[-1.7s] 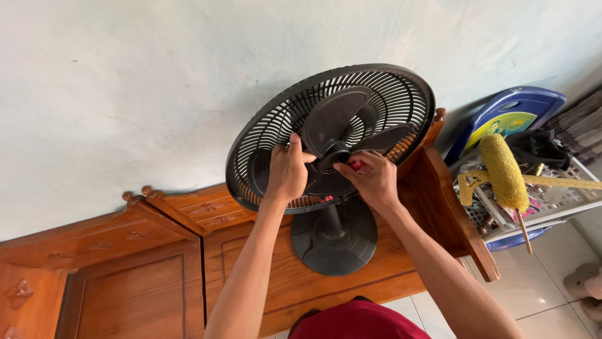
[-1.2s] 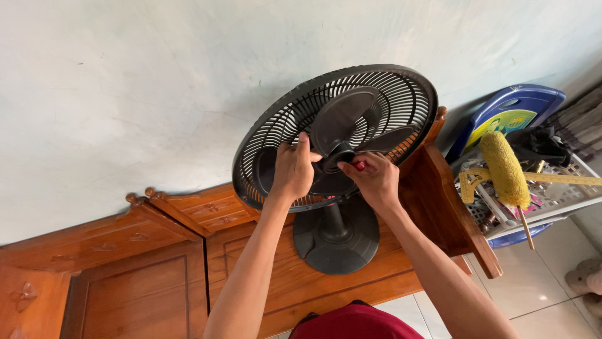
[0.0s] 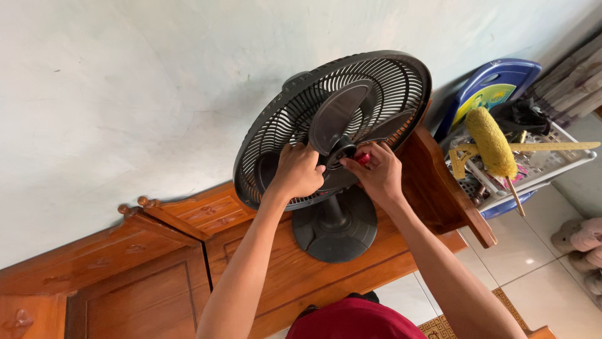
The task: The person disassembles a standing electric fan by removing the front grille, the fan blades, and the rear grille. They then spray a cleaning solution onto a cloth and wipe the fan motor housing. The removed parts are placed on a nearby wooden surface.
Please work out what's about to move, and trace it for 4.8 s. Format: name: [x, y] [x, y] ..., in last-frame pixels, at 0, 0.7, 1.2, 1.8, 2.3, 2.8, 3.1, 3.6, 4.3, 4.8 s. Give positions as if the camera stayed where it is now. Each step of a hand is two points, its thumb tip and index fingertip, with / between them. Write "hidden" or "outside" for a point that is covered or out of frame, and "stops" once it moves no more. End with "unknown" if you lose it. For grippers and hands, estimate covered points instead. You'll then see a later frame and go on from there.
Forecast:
black four-blade fan propeller: [341, 153] [343, 159] [340, 159] [337, 158] [341, 157] [339, 158] [337, 160] [340, 166] [367, 175] [403, 216]
red blade cap: [363, 158] [368, 155] [372, 153] hidden hidden hidden [365, 164] [371, 170] [400, 176] [439, 217]
left hand: [321, 167]/[320, 142] [321, 174]/[321, 167] [323, 175]/[319, 166] [320, 173]/[323, 154] [314, 172]/[315, 165] [318, 169]/[321, 159] [320, 168]/[329, 150] [317, 178]/[322, 162] [335, 184]/[337, 148] [387, 210]/[384, 212]
right hand: [344, 162]/[356, 158] [355, 161]/[363, 144] [356, 157]/[365, 145] [357, 162]/[355, 154] [352, 159]/[355, 150] [361, 160]/[357, 157] [354, 161]/[357, 152] [350, 173]/[349, 171] [379, 175]/[379, 176] [422, 207]/[427, 208]

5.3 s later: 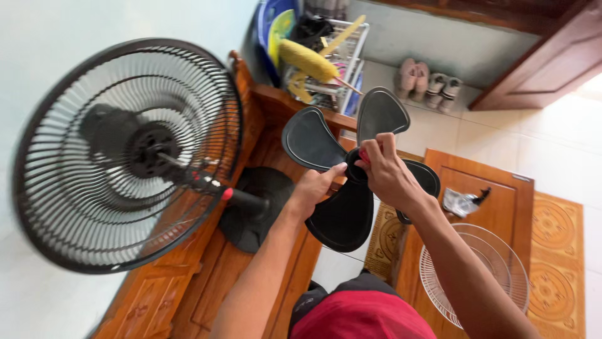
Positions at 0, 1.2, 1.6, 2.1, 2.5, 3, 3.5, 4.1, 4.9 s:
black four-blade fan propeller: [359, 166] [492, 278] [456, 274] [458, 273] [448, 268] [448, 268] hidden hidden hidden
red blade cap: [363, 154] [498, 277] [460, 274] [462, 272] [451, 267] [451, 267] hidden hidden hidden
black grille locking nut: [153, 153] [153, 153] [153, 153] [153, 153] [153, 153] [153, 153] [153, 153] [154, 144] [128, 135]
left hand: [342, 165]/[349, 170] [478, 239]/[468, 235] [460, 237]/[458, 237] [456, 223]/[455, 224] [413, 169]/[413, 167] [254, 157]/[257, 143] [156, 175]/[153, 169] [148, 174]/[140, 172] [115, 139]/[130, 170]
right hand: [357, 161]/[362, 149] [500, 264]/[528, 257] [463, 263]/[482, 260] [469, 262]/[489, 256] [457, 199]/[460, 194] [306, 143]/[303, 133] [170, 171]/[153, 139] [162, 155]/[150, 131] [151, 146]/[129, 133]

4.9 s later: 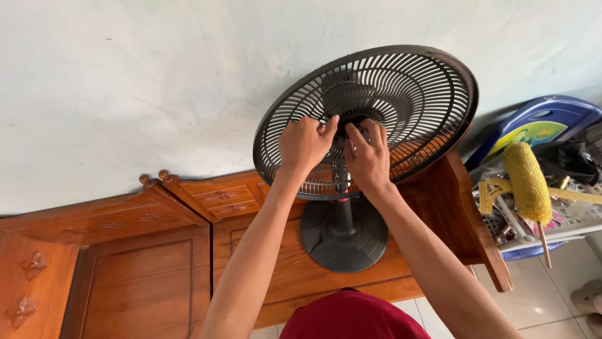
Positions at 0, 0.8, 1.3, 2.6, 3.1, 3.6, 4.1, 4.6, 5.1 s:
left hand: [338, 118]/[320, 142] [346, 121]/[325, 154] [345, 123]/[325, 154] [340, 130]/[328, 146] stops
right hand: [348, 142]/[349, 123] [346, 140]/[361, 121] [348, 144]/[350, 128] [351, 147]/[355, 128] [349, 140]/[365, 122] [347, 142]/[356, 120] [346, 142]/[362, 125] [351, 147]/[351, 131] [344, 141]/[363, 127]

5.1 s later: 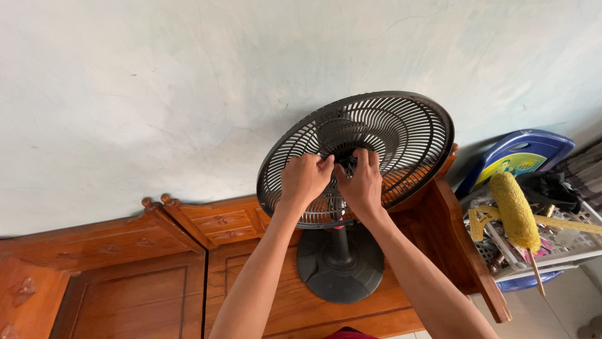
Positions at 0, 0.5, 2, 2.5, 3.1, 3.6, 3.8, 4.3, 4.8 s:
left hand: [333, 157]/[323, 173] [332, 156]/[321, 172] [329, 158]/[318, 175] [329, 157]/[318, 174] [330, 157]/[318, 173] [330, 156]/[319, 173] [329, 157]/[318, 172] [316, 145]/[328, 174] [303, 147]/[329, 178]

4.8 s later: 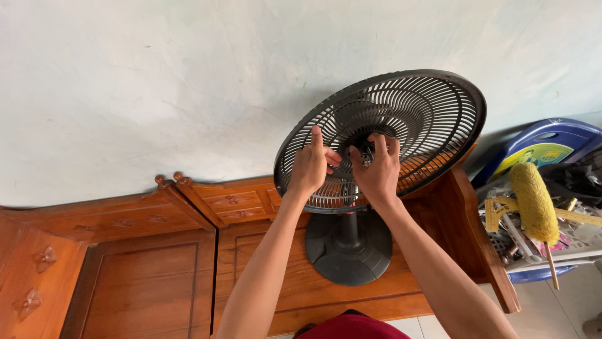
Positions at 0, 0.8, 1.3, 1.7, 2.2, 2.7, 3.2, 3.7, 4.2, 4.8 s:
right hand: [354, 150]/[370, 138] [361, 161]/[362, 139] [353, 147]/[374, 139] [362, 159]/[362, 134] [352, 153]/[357, 138] [355, 157]/[362, 137] [355, 158]/[370, 136] [355, 159]/[366, 137] [356, 161]/[365, 143] [354, 161]/[363, 143]

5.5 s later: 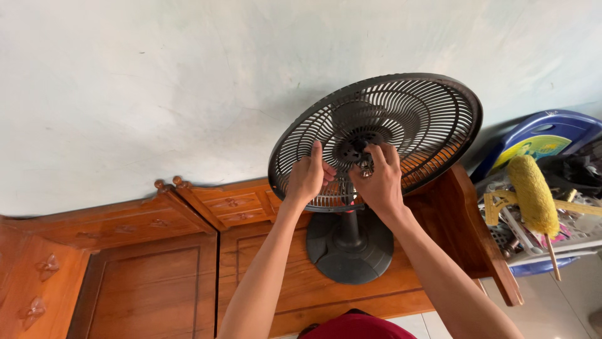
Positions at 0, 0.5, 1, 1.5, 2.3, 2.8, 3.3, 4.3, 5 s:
black rear fan grille: [369, 146] [369, 146] [368, 149] [375, 147] [399, 161] [496, 259] outside outside outside
black grille locking nut: [367, 162] [376, 177] [375, 171] [376, 169] [398, 178] [504, 278] outside outside outside
left hand: [316, 141]/[333, 175] [290, 139]/[264, 127] [293, 145]/[296, 136] [299, 139]/[301, 129] [306, 144]/[309, 145] [397, 199]/[403, 202] [498, 283]/[502, 288] outside outside
right hand: [358, 166]/[367, 147] [384, 176]/[376, 169] [366, 165]/[370, 178] [370, 164]/[373, 178] [382, 168]/[392, 186] [484, 280]/[518, 265] outside outside outside

